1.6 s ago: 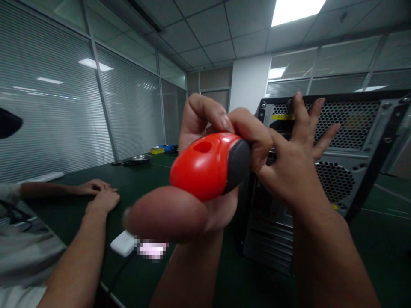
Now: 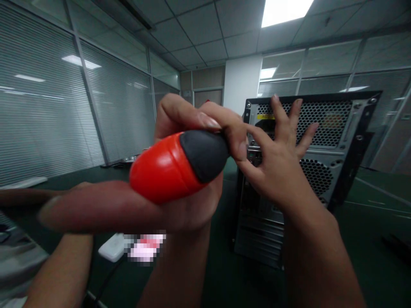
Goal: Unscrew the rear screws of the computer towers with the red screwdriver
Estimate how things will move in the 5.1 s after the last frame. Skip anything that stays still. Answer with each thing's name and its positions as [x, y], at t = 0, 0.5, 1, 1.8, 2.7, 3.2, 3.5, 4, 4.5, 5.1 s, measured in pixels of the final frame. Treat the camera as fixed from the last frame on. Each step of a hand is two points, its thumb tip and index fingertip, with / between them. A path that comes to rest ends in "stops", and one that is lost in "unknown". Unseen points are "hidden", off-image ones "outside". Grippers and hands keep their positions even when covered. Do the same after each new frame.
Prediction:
right hand: [237, 153]/[240, 126] [237, 152]/[248, 112] [235, 152]/[246, 113] [235, 151]/[251, 110] [235, 150]/[249, 113] [235, 153]/[250, 112] [235, 154]/[249, 113] [235, 154]/[249, 113] [234, 157]/[241, 117] [238, 160]/[238, 128]

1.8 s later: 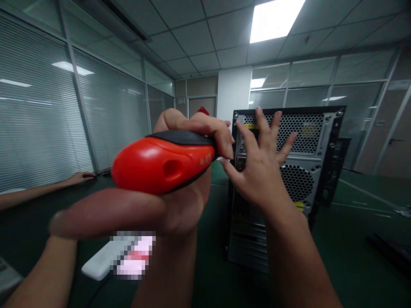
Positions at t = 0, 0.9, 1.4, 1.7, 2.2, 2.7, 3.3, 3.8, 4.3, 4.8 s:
red and black screwdriver: hidden [168, 161] [167, 163] [160, 167] [158, 156] [162, 157] hidden hidden hidden hidden
right hand: [225, 159]/[238, 121] [225, 158]/[237, 124] [225, 161]/[237, 123] [225, 162]/[237, 123] [225, 161]/[237, 123] [224, 165]/[230, 127] [228, 168]/[228, 137] [224, 163]/[226, 137] [232, 162]/[226, 138] [232, 161]/[227, 137]

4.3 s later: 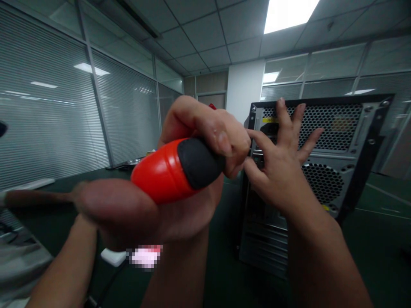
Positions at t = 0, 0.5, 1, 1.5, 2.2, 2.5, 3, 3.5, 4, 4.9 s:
right hand: [247, 160]/[241, 133] [247, 158]/[242, 133] [248, 159]/[241, 133] [248, 158]/[241, 133] [245, 149]/[240, 128] [244, 148]/[240, 125] [236, 159]/[240, 130] stops

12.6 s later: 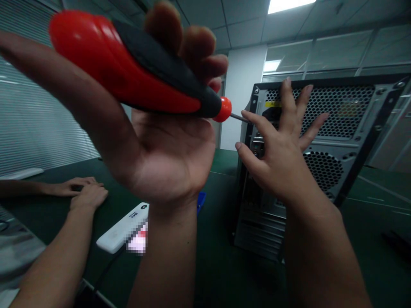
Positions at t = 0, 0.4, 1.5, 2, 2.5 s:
right hand: [237, 147]/[241, 115] [238, 147]/[241, 115] [252, 144]/[250, 115] [248, 144]/[253, 120] [246, 143]/[261, 106]

